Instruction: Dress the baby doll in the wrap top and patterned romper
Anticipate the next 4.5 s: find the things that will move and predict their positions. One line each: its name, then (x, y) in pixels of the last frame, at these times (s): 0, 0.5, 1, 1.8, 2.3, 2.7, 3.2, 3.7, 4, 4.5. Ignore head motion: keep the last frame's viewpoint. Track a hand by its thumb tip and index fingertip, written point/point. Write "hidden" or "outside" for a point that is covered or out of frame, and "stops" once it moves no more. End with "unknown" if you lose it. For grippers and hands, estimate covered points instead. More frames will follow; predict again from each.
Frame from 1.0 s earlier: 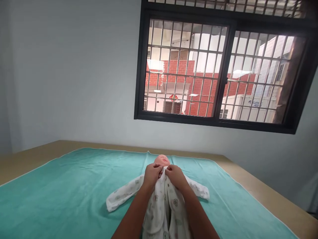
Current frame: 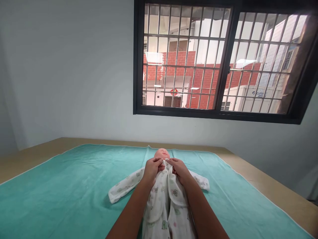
left hand: (163, 159)/(164, 160) (163, 157)/(164, 157) (165, 159)/(163, 160) (164, 161)/(162, 160) (164, 158)/(161, 160) (163, 160)/(161, 159) (163, 159)/(162, 159) (162, 162)/(163, 162) (164, 173)/(164, 174) (165, 170)/(165, 172)
right hand: (167, 160)/(169, 163) (168, 156)/(167, 158) (165, 160)/(165, 161) (167, 159)/(165, 162) (164, 159)/(164, 165) (167, 159)/(166, 163) (166, 161)/(166, 161) (169, 163)/(172, 168) (170, 172)/(171, 175) (169, 170)/(168, 171)

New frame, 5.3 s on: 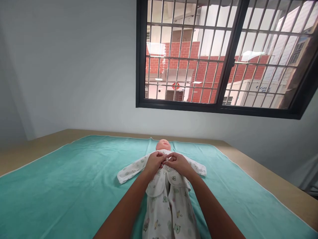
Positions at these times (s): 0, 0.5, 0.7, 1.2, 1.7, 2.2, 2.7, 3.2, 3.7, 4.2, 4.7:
white patterned long-sleeved baby top: (165, 170) (165, 170) (165, 170) (165, 165) (166, 166) (167, 166) (167, 163) stops
left hand: (169, 156)/(166, 158) (167, 161)/(164, 156) (166, 159)/(164, 156) (165, 174)/(167, 171) (165, 174)/(165, 174) (166, 179)/(165, 175) (166, 173)/(166, 173) (167, 171)/(168, 173) (171, 170)/(172, 173) (172, 171)/(170, 172) (170, 174)/(169, 170)
right hand: (166, 163)/(167, 159) (169, 158)/(168, 160) (170, 159)/(168, 160) (171, 181)/(170, 175) (177, 186)/(175, 185) (181, 189)/(182, 194) (173, 179)/(173, 180) (176, 178)/(172, 178) (176, 174)/(175, 173) (171, 178)/(169, 174) (172, 178)/(168, 173)

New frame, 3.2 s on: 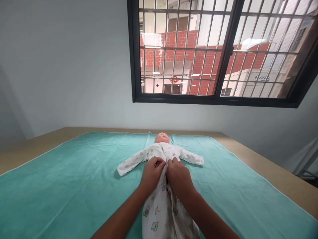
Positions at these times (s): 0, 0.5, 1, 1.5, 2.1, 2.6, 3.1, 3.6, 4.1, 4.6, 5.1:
white patterned long-sleeved baby top: (165, 155) (166, 154) (164, 153) (165, 154) (164, 155) (165, 155) (165, 156) (165, 156) (166, 157) (165, 161) (163, 162)
left hand: (164, 162)/(165, 164) (168, 161)/(168, 164) (169, 161)/(166, 163) (167, 165)/(166, 161) (165, 164)/(164, 160) (161, 164)/(167, 161) (160, 165)/(166, 163) (160, 166)/(167, 165) (160, 165)/(166, 163) (120, 158)/(118, 165) (121, 158)/(120, 153)
right hand: (173, 168)/(169, 168) (173, 165)/(172, 163) (168, 168)/(166, 164) (168, 168)/(165, 164) (171, 169)/(165, 166) (173, 170)/(167, 169) (173, 170)/(166, 166) (172, 171)/(165, 165) (182, 163)/(177, 158) (200, 159)/(202, 164) (204, 154)/(205, 158)

